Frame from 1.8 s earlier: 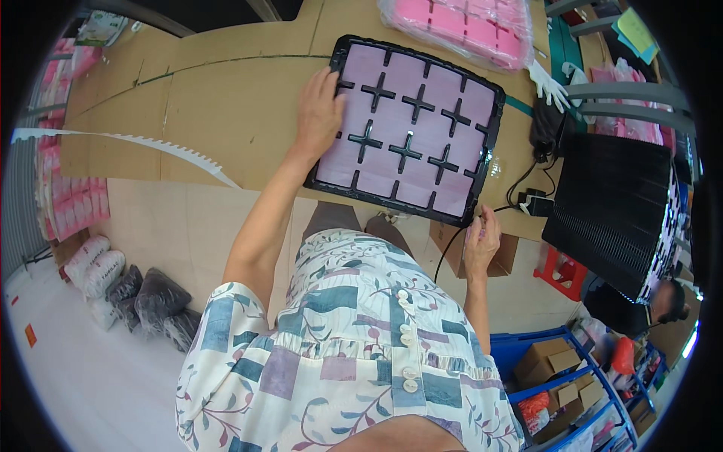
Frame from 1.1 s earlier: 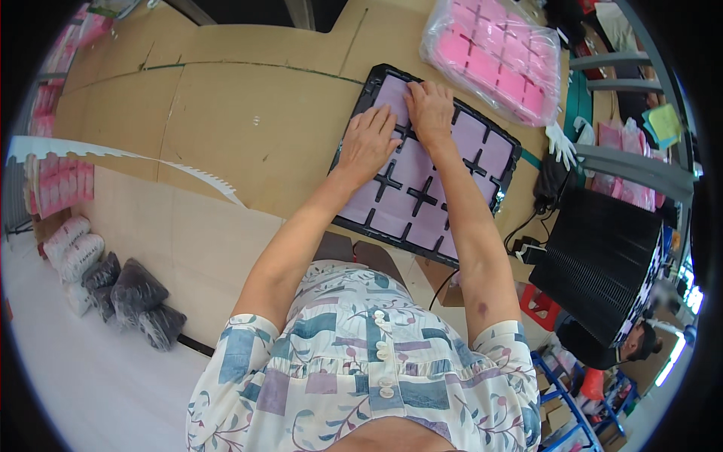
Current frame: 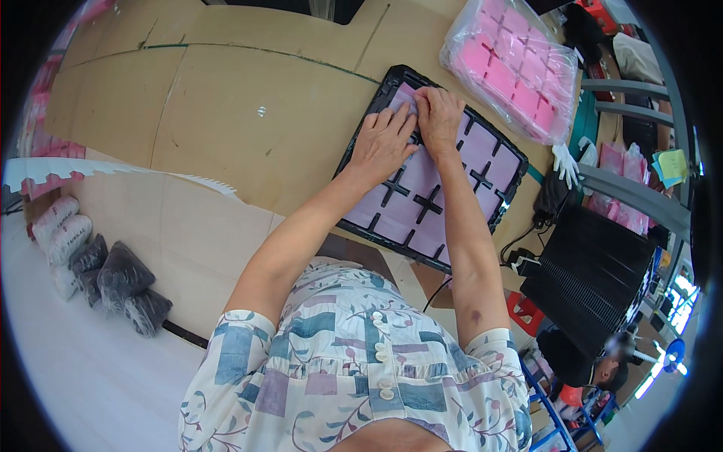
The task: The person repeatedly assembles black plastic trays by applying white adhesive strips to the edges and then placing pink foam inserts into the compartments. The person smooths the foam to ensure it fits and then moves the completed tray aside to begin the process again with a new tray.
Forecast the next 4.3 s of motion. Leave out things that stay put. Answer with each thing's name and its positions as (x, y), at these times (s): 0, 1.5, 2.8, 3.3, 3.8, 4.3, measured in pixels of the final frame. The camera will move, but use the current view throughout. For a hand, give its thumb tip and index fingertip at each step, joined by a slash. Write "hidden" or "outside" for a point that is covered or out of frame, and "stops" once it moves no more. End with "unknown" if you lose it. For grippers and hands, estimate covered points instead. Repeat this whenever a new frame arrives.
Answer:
black plastic tray: (435, 172) (506, 212) (628, 326) (634, 315) stops
pink slotted foam insert: (432, 172) (519, 226) (628, 332) (634, 319) stops
long white adhesive tab strip: (169, 175) (169, 175) (169, 175) (191, 170) (341, 249) (379, 219)
left hand: (414, 148)/(413, 117) (368, 200)/(366, 166) (399, 222)/(400, 205) (203, 161)/(194, 139) (372, 210)/(376, 200) (390, 214)/(388, 218)
right hand: (417, 97)/(420, 95) (518, 301)/(536, 294) (610, 316)/(623, 309) (614, 318)/(628, 307) (406, 231)/(396, 218) (401, 222)/(398, 215)

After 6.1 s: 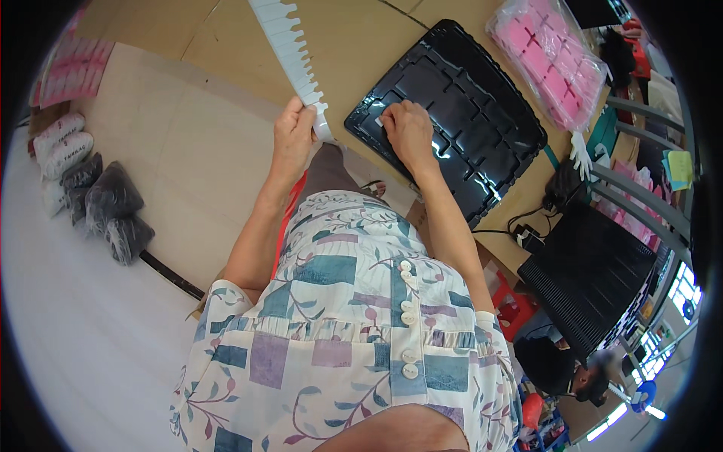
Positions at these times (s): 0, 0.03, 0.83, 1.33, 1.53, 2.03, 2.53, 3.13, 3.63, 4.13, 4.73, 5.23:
long white adhesive tab strip: (291, 54) (294, 53) (355, 44) (358, 46) (385, 46) (373, 42) (378, 36) (322, 59) (307, 56) (303, 56) (390, 32) (391, 25)
small white adhesive tab: (378, 121) (378, 121) (402, 124) (418, 127) hidden hidden hidden hidden hidden hidden hidden hidden
small white adhesive tab: hidden hidden hidden hidden hidden (386, 117) (424, 79) (454, 51) (452, 51) (453, 51) hidden hidden
left hand: (312, 106)/(326, 99) (313, 106)/(327, 99) (363, 105)/(368, 113) (366, 113)/(379, 108) (387, 125)/(390, 106) (386, 101)/(385, 105) (388, 93)/(386, 96) (364, 128)/(363, 131) (367, 124)/(366, 131) (369, 122)/(367, 128) (398, 108)/(405, 106) (408, 101)/(410, 94)
right hand: (383, 118)/(388, 117) (383, 118)/(388, 116) (386, 118)/(390, 115) (419, 124)/(419, 120) (397, 117)/(396, 108) (390, 124)/(392, 124) (388, 126)/(393, 126) (459, 47)/(463, 48) (459, 46)/(465, 48) (453, 49)/(460, 50) (435, 109)/(431, 107) (415, 111)/(417, 110)

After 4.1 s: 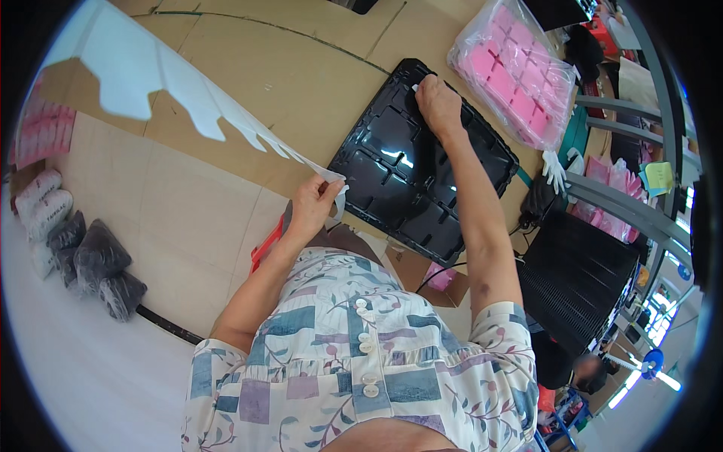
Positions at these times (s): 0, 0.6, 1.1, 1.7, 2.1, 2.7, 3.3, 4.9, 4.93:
long white adhesive tab strip: (265, 134) (352, 108) (351, 109) (343, 121) (294, 191) (292, 185) (302, 171) (322, 175) (320, 180)
small white adhesive tab: hidden hidden (378, 174) (382, 192) (499, 172) (492, 160) (514, 176) hidden hidden
left hand: (340, 183)/(339, 187) (366, 172)/(373, 166) (376, 167)/(377, 157) (372, 165)/(376, 166) (355, 207)/(354, 209) (355, 201)/(354, 205) (359, 200)/(361, 200) (364, 208)/(364, 210) (363, 210)/(363, 212)
right hand: (415, 87)/(423, 86) (403, 164)/(399, 164) (384, 175)/(385, 171) (390, 201)/(394, 201) (504, 173)/(504, 174) (496, 159)/(500, 159) (511, 179)/(509, 181) (456, 244)/(457, 243) (454, 245)/(455, 242)

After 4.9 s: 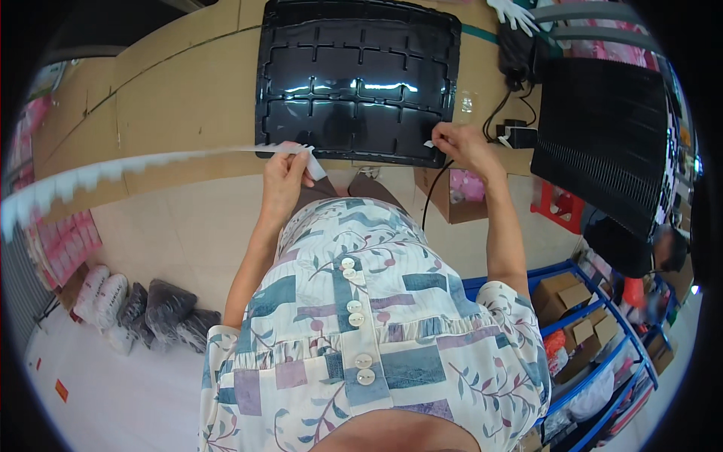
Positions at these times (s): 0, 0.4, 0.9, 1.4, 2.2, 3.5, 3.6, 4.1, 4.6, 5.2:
pink slotted foam insert: hidden hidden hidden hidden outside outside (382, 2) (363, 61) (357, 70) (358, 76)
long white adhesive tab strip: (220, 150) (211, 143) (124, 174) stops
left hand: (306, 152)/(309, 153) (285, 145)/(291, 145) (323, 175)/(317, 165) (322, 163)/(322, 156) (332, 81)/(336, 75) (289, 28)/(288, 27) (291, 36)/(290, 34) (275, 107)/(273, 112) (275, 124)/(269, 119) (272, 123)/(271, 119)
right hand: (439, 142)/(440, 139) (431, 135)/(434, 131) (421, 149)/(425, 147) (492, 183)/(497, 180) outside (476, 34)/(445, 6) (493, 54)/(458, 25) (443, 111)/(442, 110) (432, 129)/(443, 124) (432, 117)/(436, 111)

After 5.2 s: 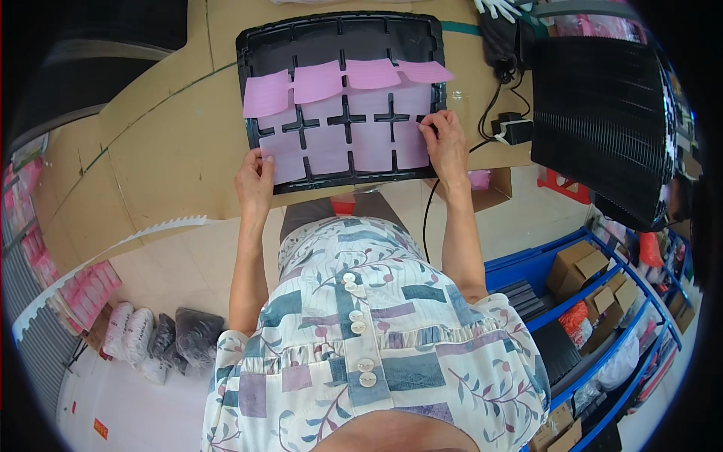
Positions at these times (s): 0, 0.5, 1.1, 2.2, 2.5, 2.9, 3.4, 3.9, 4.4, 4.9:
left hand: (269, 158)/(267, 153) (272, 161)/(267, 155) (272, 162)/(268, 157) (277, 166)/(265, 154) stops
right hand: (425, 126)/(429, 120) (425, 149)/(434, 150) (427, 154)/(432, 155) (435, 143)/(445, 140) (434, 147)/(442, 144) (429, 147)/(437, 144) (428, 146)/(437, 144) (429, 144)/(437, 143) (428, 145)/(436, 143) (426, 152)/(430, 143)

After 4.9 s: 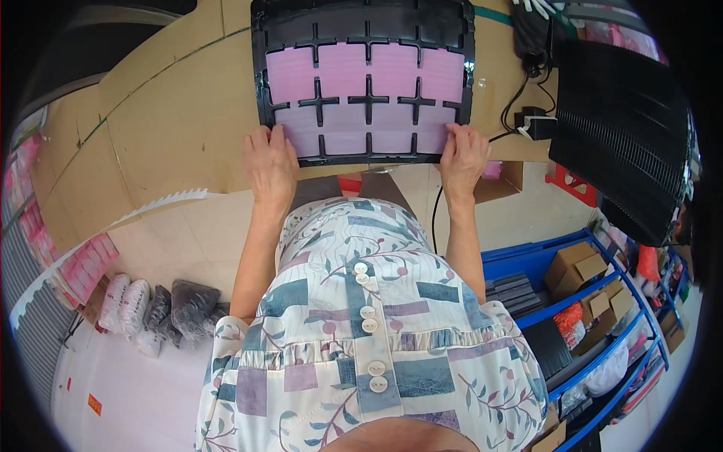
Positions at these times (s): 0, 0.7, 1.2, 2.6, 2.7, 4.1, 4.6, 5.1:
black plastic tray: (368, 75) (368, 75) (368, 75) (368, 75) (368, 75) (376, 71) (355, 53) (629, 93)
pink slotted foam insert: (368, 78) (368, 72) (369, 73) (371, 72) (370, 71) (379, 72) (356, 54) (622, 90)
left hand: (288, 141)/(282, 125) (336, 156)/(331, 122) (382, 123)/(383, 96) (330, 56)/(316, 30) (330, 56)/(314, 28) (282, 64)/(273, 45) (248, 95)/(233, 75) (571, 39)/outside
right hand: (446, 136)/(451, 126) (417, 135)/(425, 110) (400, 57)/(406, 53) (443, 47)/(441, 32) (441, 47)/(440, 31) (482, 69)/(496, 59) (483, 92)/(501, 82) (669, 170)/(671, 168)

